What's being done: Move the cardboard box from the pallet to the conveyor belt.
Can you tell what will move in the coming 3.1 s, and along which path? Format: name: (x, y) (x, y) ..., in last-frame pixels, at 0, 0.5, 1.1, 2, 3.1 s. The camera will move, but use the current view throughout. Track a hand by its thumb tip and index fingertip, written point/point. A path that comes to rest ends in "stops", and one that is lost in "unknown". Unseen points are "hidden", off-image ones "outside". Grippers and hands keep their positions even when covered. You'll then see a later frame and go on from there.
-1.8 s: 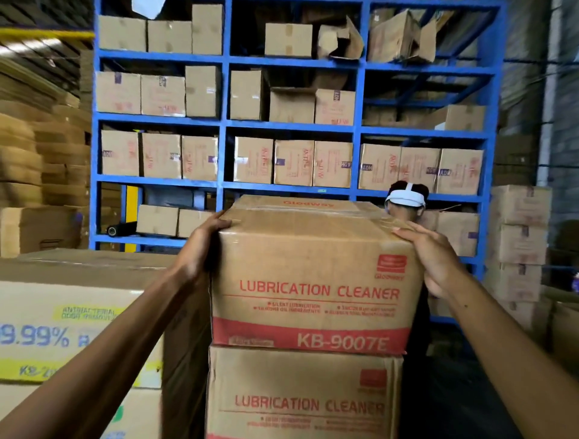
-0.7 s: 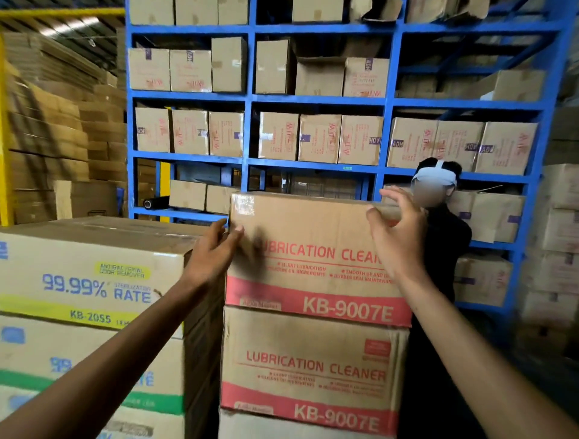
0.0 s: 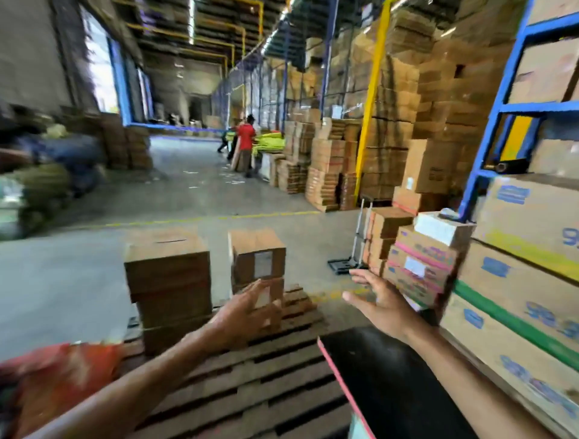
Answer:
red-striped lubrication cleaner carton: (167, 262) (167, 262) (167, 262) (169, 237) (392, 386)
left hand: (288, 302)/(276, 285) (85, 309)/(76, 310) (90, 256)/(83, 264) (119, 228)/(123, 224) (341, 305)/(349, 300)
right hand: (343, 298)/(346, 276) (193, 273)/(201, 265) (179, 242)/(189, 245) (192, 226)/(205, 224) (453, 424)/(492, 424)

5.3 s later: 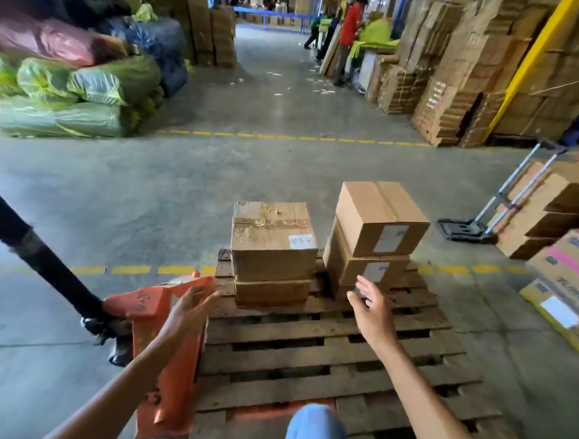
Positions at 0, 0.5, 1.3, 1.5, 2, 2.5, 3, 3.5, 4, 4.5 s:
worn yellow-striped cleaner carton: (273, 240) (273, 240) (266, 205) (252, 192) hidden hidden hidden hidden hidden hidden
right hand: (349, 294)/(354, 278) (315, 235)/(322, 234) (302, 222)/(303, 219) (301, 214)/(306, 205) outside unknown

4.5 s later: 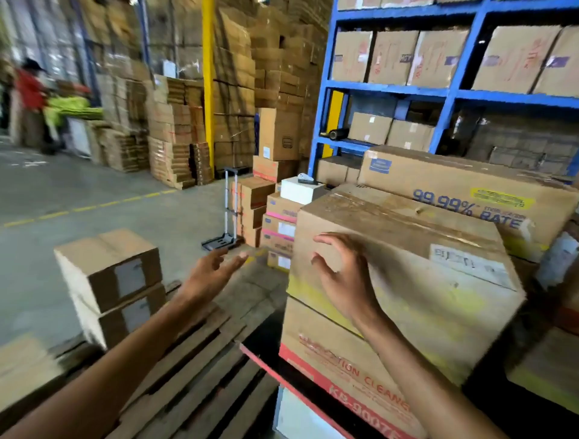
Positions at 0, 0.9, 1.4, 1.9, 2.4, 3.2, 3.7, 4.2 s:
red-striped lubrication cleaner carton: (25, 380) (25, 380) (25, 380) outside outside (203, 178) (400, 201) (392, 186)
left hand: (248, 249)/(234, 248) outside outside outside outside outside (243, 50)/(250, 23) (306, 59)/(309, 58)
right hand: (314, 256)/(311, 243) outside outside/(9, 364) outside/(3, 370) outside (230, 143)/(259, 87) outside (572, 90)/(568, 83)

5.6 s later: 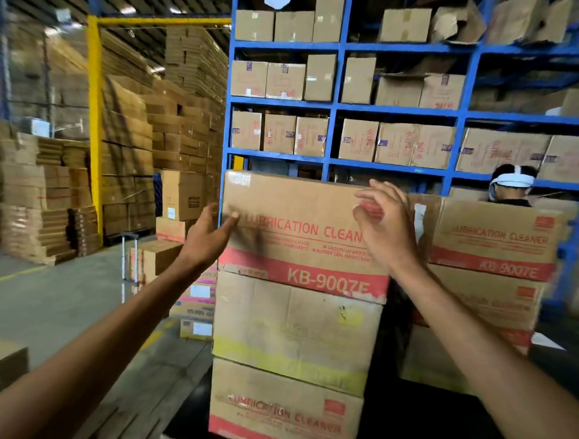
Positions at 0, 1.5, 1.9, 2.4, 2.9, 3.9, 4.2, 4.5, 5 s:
red-striped lubrication cleaner carton: (306, 235) hidden hidden hidden hidden (271, 209) stops
small plain cardboard box with white label: (11, 362) (11, 362) (11, 362) outside outside outside outside outside (541, 434)
left hand: (238, 212)/(228, 205) outside outside outside outside outside outside outside (505, 427)/(475, 399)
right hand: (354, 207)/(352, 197) outside outside/(20, 348) outside outside outside outside outside outside

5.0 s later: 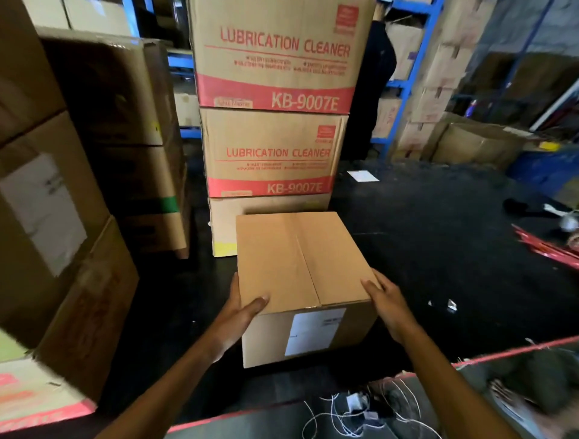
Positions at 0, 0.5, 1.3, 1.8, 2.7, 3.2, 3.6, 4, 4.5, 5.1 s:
small plain cardboard box with white label: (306, 285) (316, 289) (354, 353) stops
left hand: (269, 293)/(253, 268) (281, 297)/(264, 276) outside unknown
right hand: (364, 277)/(362, 265) (374, 282)/(371, 273) outside unknown

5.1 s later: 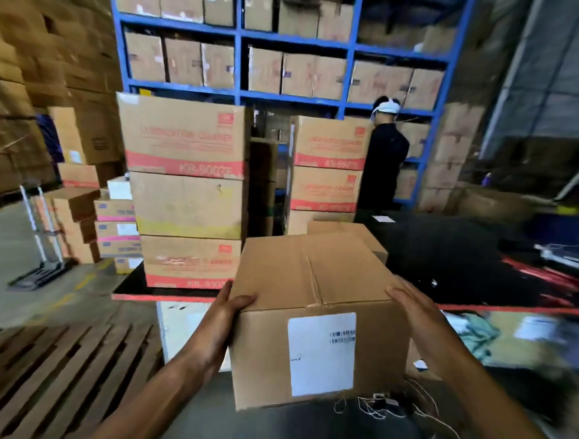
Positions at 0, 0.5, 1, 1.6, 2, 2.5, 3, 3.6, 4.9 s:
small plain cardboard box with white label: (318, 317) (355, 235) (363, 207) (363, 210) (364, 210) (362, 214) (364, 213) (372, 205) hidden
left hand: (256, 295)/(255, 274) (312, 217)/(313, 200) (336, 192)/(330, 188) (338, 196)/(338, 191) (339, 197)/(337, 191) (322, 217)/(325, 230) (326, 219)/(330, 224) (323, 197)/(322, 207) outside
right hand: (385, 283)/(383, 271) (416, 226)/(413, 216) (402, 196)/(402, 192) (396, 199)/(394, 199) (398, 202)/(396, 200) (403, 222)/(388, 230) (403, 221)/(388, 226) (404, 183)/(404, 176) outside/(1, 304)

